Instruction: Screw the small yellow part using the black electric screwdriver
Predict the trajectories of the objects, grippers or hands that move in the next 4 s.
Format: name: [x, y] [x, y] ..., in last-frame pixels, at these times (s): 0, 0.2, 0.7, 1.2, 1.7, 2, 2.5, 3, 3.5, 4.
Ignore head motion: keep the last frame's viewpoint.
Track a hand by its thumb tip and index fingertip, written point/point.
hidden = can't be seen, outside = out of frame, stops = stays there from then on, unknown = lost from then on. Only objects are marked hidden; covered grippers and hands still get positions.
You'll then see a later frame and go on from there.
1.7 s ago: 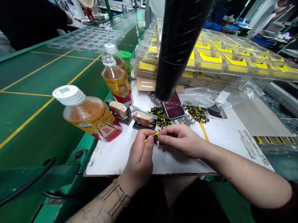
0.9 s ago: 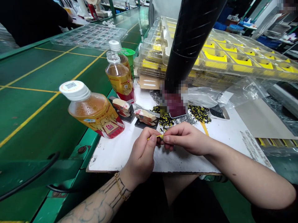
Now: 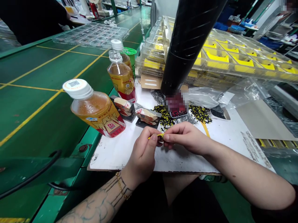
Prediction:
black electric screwdriver: [189, 37] [189, 37] [189, 37] [215, 10] [255, 100] [247, 102] [285, 85] [246, 78] [234, 83] [231, 80]
left hand: [155, 134]/[161, 137] [155, 132]/[160, 136] [156, 131]/[160, 135] [156, 130]/[159, 132] [160, 134]/[163, 134] [160, 134]/[163, 135] [171, 145]/[162, 129] [170, 144]/[161, 130] [170, 144]/[162, 131] [168, 143]/[165, 131]
right hand: [164, 140]/[163, 144] [165, 136]/[162, 137] [185, 107]/[181, 111] unknown

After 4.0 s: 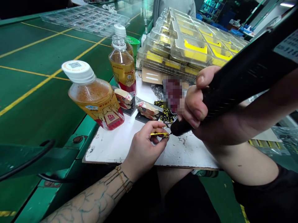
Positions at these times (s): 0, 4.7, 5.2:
left hand: [168, 138]/[165, 126] [170, 137]/[164, 134] [170, 137]/[164, 136]

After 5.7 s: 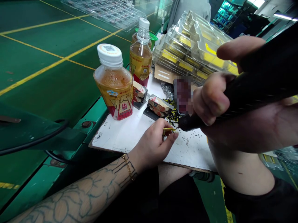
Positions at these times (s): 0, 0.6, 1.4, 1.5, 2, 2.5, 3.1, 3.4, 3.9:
black electric screwdriver: [258, 81] [259, 79] [266, 80] [267, 80] [269, 77] [267, 82] [280, 75] [267, 72] [245, 85]

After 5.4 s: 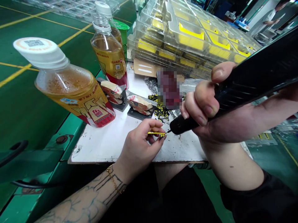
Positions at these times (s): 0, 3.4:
left hand: [165, 137]/[162, 127] [149, 122]/[146, 131]

